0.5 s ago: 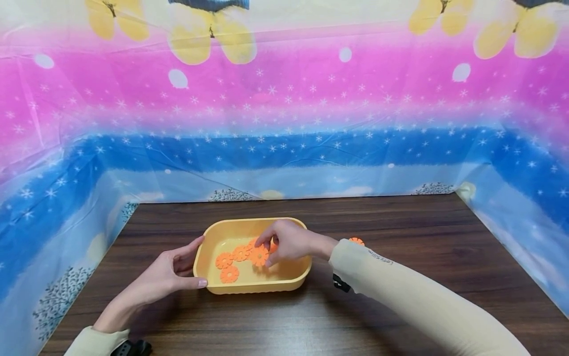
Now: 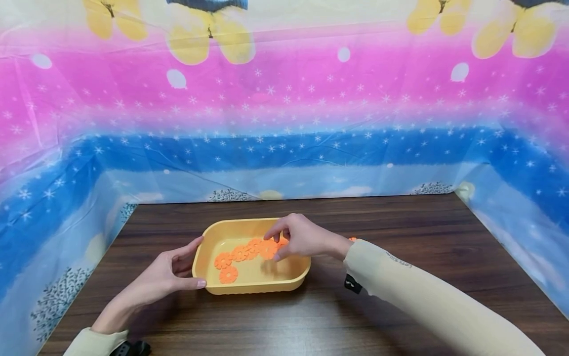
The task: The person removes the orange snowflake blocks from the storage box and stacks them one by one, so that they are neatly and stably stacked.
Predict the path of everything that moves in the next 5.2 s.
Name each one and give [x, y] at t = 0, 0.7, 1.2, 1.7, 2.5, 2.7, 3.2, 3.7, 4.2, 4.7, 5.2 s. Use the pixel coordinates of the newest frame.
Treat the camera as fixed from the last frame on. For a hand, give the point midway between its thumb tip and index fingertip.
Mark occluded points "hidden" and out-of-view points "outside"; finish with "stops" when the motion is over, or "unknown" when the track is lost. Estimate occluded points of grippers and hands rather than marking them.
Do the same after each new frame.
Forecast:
orange snowflake block: [269, 249] [293, 238] [316, 236] [339, 239] [355, 241] stops
right hand: [265, 247] [287, 236] [311, 234] [332, 237] [347, 239] stops

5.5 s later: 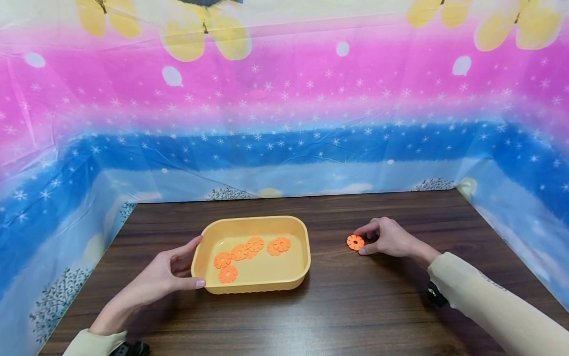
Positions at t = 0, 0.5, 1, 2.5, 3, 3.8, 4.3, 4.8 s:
orange snowflake block: [239, 252] [239, 252] [239, 252] [239, 252] [239, 252] [239, 252] [245, 261] [246, 262]
right hand: [347, 239] [348, 238] [334, 233] [255, 244] [242, 253] [236, 252] [243, 260] [244, 259]

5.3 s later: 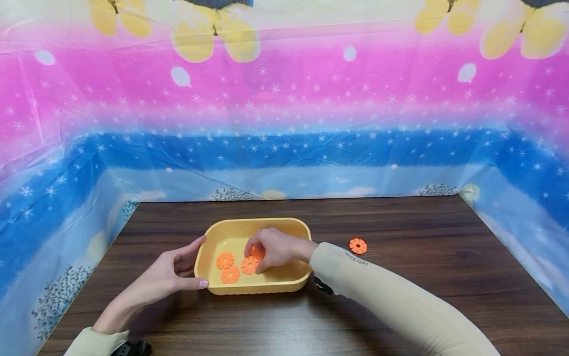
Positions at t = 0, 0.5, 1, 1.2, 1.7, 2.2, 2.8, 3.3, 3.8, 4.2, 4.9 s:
orange snowflake block: [250, 265] [252, 264] [253, 263] [253, 262] [259, 254] [272, 243] [296, 237] [317, 235] [338, 237] [359, 240] [359, 244]
right hand: [249, 261] [250, 260] [251, 261] [251, 260] [256, 250] [267, 242] [290, 234] [311, 233] [332, 235] [351, 237] [352, 240]

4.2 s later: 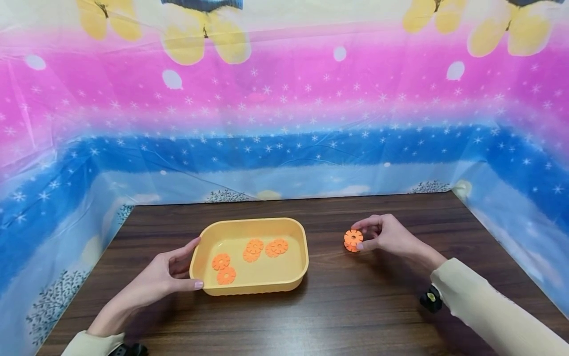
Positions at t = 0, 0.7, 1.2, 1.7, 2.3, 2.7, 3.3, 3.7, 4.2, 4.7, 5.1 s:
right hand: [346, 236] [347, 239] [346, 240] [345, 241] [345, 240] [345, 241] [345, 241] [345, 240] [345, 241] [343, 236] [315, 232]

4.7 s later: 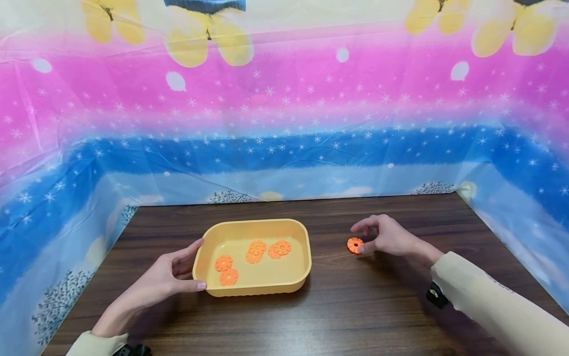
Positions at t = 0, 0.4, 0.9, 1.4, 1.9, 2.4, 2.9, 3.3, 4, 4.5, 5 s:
orange snowflake block: [258, 247] [258, 247] [258, 247] [258, 247] [258, 247] [258, 247] [258, 247] [256, 250] [255, 254] [255, 258] [255, 259]
right hand: [346, 238] [318, 233] [281, 235] [260, 241] [253, 247] [251, 250] [249, 253] [249, 254] [249, 249] [250, 253] [251, 255]

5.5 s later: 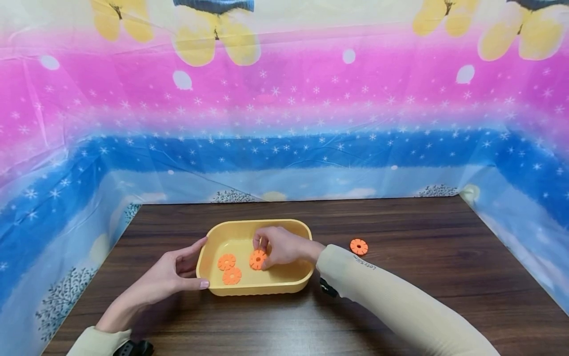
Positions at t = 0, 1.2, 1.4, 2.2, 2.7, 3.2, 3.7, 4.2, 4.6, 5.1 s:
orange snowflake block: [259, 260] [257, 267] [255, 265] [263, 251] [279, 240] [302, 234] [325, 231] [348, 234] [360, 239] [360, 244]
right hand: [256, 255] [254, 264] [253, 262] [259, 249] [276, 238] [298, 231] [321, 229] [342, 232] [352, 236] [353, 240]

